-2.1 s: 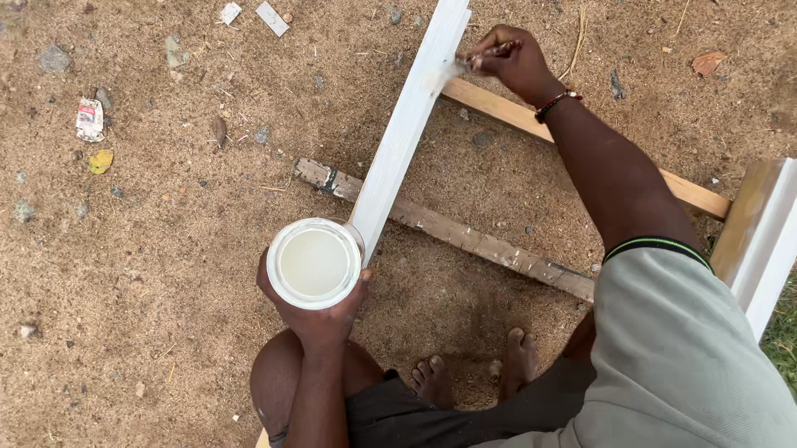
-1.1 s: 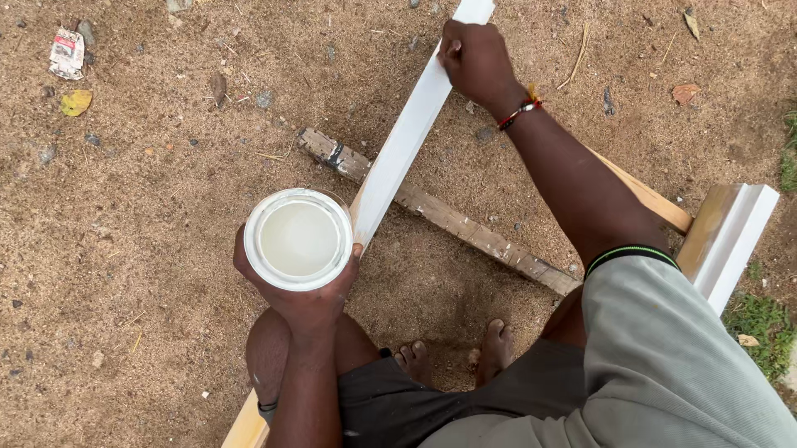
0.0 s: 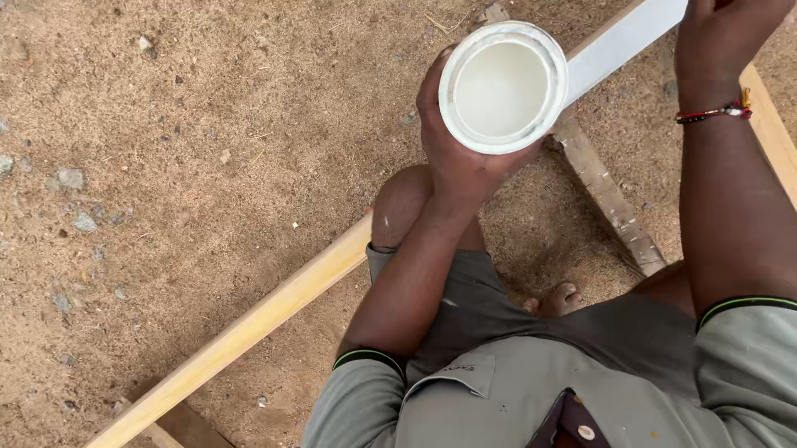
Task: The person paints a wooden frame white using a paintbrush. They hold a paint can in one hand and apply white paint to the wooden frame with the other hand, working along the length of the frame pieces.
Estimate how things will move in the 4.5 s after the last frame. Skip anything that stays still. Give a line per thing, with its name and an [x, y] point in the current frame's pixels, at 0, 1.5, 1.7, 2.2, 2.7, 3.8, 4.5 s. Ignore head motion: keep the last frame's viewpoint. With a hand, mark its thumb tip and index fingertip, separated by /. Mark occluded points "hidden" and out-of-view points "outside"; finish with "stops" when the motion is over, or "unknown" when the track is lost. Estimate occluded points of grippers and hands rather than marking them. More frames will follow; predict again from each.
open can of white paint: [503, 88] [499, 87] [510, 83] [501, 84] [500, 84] [538, 135] [552, 187]
red-handled paintbrush: hidden outside [566, 137] outside [559, 75] [609, 167] [551, 238]
left hand: [540, 131]/[440, 62] [554, 123]/[452, 55] [560, 119]/[470, 45] [555, 117]/[459, 47] [549, 123]/[456, 50] [578, 181]/[510, 86] [560, 256]/[546, 155]
right hand: outside outside [580, 141]/[587, 139] outside [577, 67]/[575, 67] [620, 118]/[590, 132] [576, 150]/[538, 152]

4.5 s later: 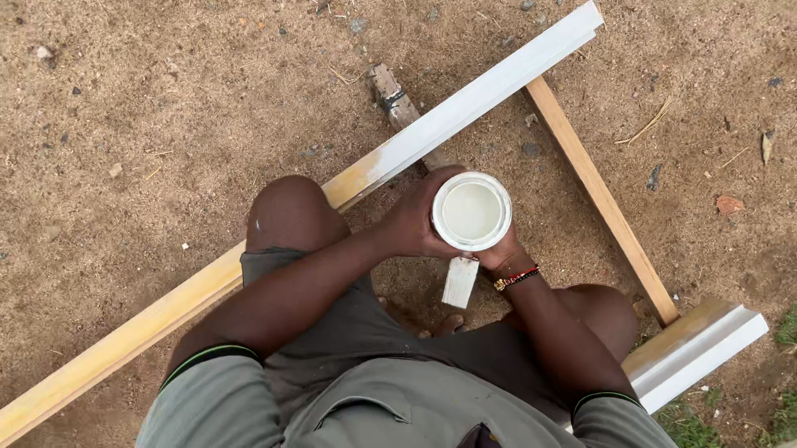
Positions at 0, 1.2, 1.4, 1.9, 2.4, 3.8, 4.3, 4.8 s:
open can of white paint: [471, 212] [606, 179] [605, 178] [601, 204] [636, 201] [519, 143] [464, 125] [385, 136]
red-handled paintbrush: [464, 265] [537, 232] [529, 226] [523, 248] [535, 238] [480, 208] [442, 191] [395, 200]
left hand: [468, 256]/[468, 170] [227, 271]/[227, 272] [234, 262]/[236, 258] [265, 246]/[263, 238] [271, 176]/[272, 177] [269, 177]/[268, 181] [238, 141]/[237, 140] [383, 193]/[363, 101]
right hand: [492, 194]/[465, 191] [607, 173]/[569, 146] [608, 172]/[570, 143] [612, 194]/[569, 160] [646, 211]/[591, 166] [530, 129]/[485, 124] [475, 117]/[432, 121] [425, 118]/[382, 129]

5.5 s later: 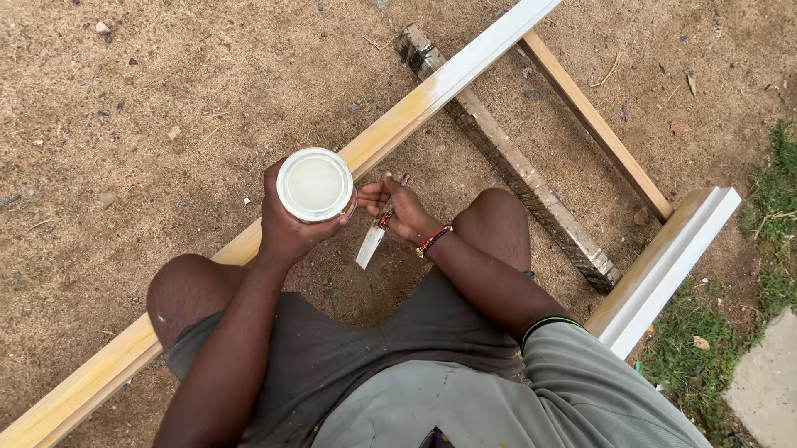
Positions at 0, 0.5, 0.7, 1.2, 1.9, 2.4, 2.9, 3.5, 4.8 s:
open can of white paint: [315, 185] [311, 162] [318, 165] [344, 174] [343, 173] [329, 175] [320, 172] [329, 173] [319, 213]
red-handled paintbrush: [381, 223] [409, 154] [434, 142] [351, 170] [420, 162] [420, 229] [441, 178] [402, 196] [435, 188]
left hand: [350, 221]/[299, 161] [343, 198]/[289, 139] [348, 198]/[297, 139] [365, 207]/[326, 147] [365, 204]/[319, 146] [359, 203]/[301, 152] [358, 200]/[289, 150] [360, 204]/[300, 149] [342, 247]/[280, 182]
right hand: [388, 172]/[370, 191] [449, 136]/[417, 151] [453, 137]/[445, 136] [353, 181]/[344, 167] [436, 155]/[435, 151] [433, 227]/[431, 224] [454, 179]/[451, 178] [423, 191]/[410, 197] [441, 184]/[442, 188]

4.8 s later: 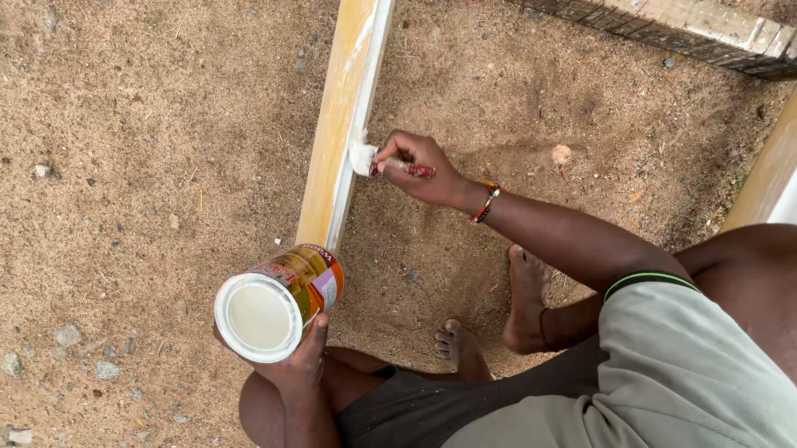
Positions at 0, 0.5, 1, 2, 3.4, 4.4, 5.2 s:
open can of white paint: [279, 305] [278, 313] [282, 309] [254, 270] [211, 274] [216, 237] [226, 229]
red-handled paintbrush: [384, 164] [397, 112] [409, 66] [473, 23] [381, 151] [361, 188] [390, 120]
left hand: [325, 316]/[221, 310] [322, 323]/[225, 312] [325, 321]/[230, 305] [308, 272]/[199, 291] [264, 259]/[173, 297] [272, 230]/[179, 261] [274, 222]/[179, 238]
right hand: [387, 155]/[391, 158] outside [425, 36]/[413, 55] [489, 28]/[471, 32] [391, 128]/[387, 143] [359, 202]/[366, 192] [381, 126]/[384, 121]

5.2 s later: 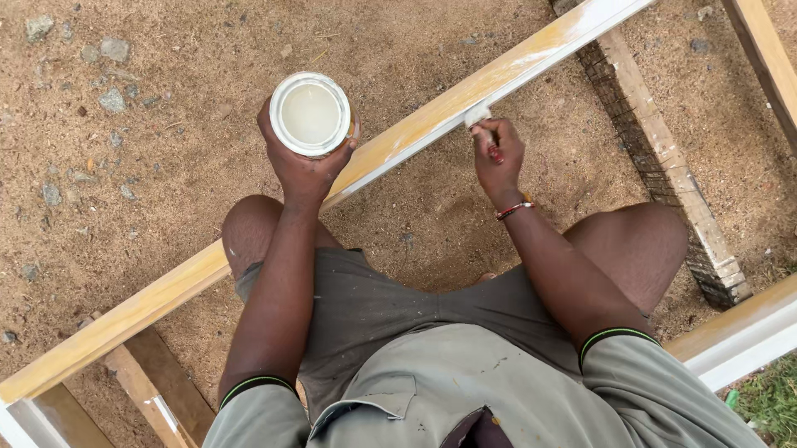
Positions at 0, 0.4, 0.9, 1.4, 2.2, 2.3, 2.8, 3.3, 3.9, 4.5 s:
open can of white paint: [313, 116] [303, 123] [314, 129] [340, 136] [361, 141] [359, 140] [349, 130] [347, 119] [329, 110] [308, 114]
red-handled paintbrush: [483, 131] [485, 70] [512, 90] [504, 151] [348, 125] [340, 134] [386, 78] [420, 61] [445, 62] [383, 153]
left hand: [351, 139]/[273, 95] [348, 145]/[272, 111] [348, 144]/[279, 108] [375, 162]/[309, 114] [389, 173]/[332, 117] [389, 171]/[332, 115] [381, 163]/[319, 109] [380, 151]/[317, 100] [372, 134]/[290, 100] [347, 121]/[278, 114]
right hand: [473, 130]/[478, 128] [495, 58]/[495, 66] [518, 92]/[516, 87] [522, 152]/[517, 140] [356, 129]/[352, 114] [344, 141]/[338, 126] [388, 53]/[384, 49] [435, 35]/[429, 33] [458, 48]/[455, 48] [384, 136]/[383, 131]

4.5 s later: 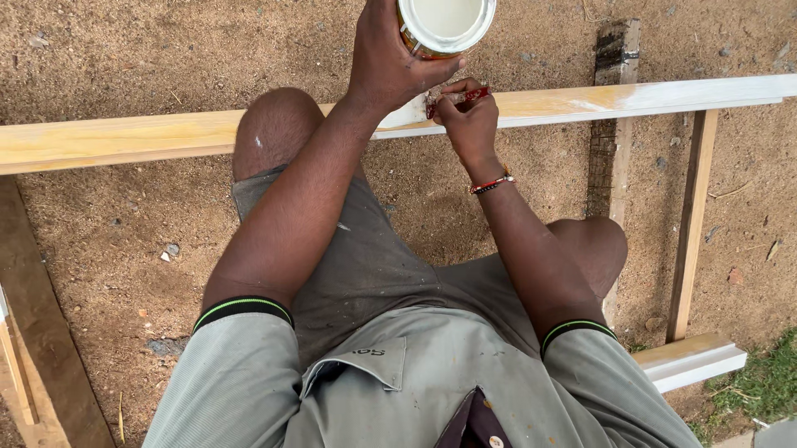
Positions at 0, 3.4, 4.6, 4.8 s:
open can of white paint: [445, 20] [418, 56] [412, 13] [406, 18]
red-handled paintbrush: [431, 109] [660, 71] [447, 132] [443, 138]
left hand: [464, 61]/outside [430, 117]/[409, 1] [429, 68]/outside [424, 70]/outside
right hand: [445, 97]/[448, 92] [630, 70]/[633, 70] [455, 126]/[460, 125] [446, 141]/[451, 143]

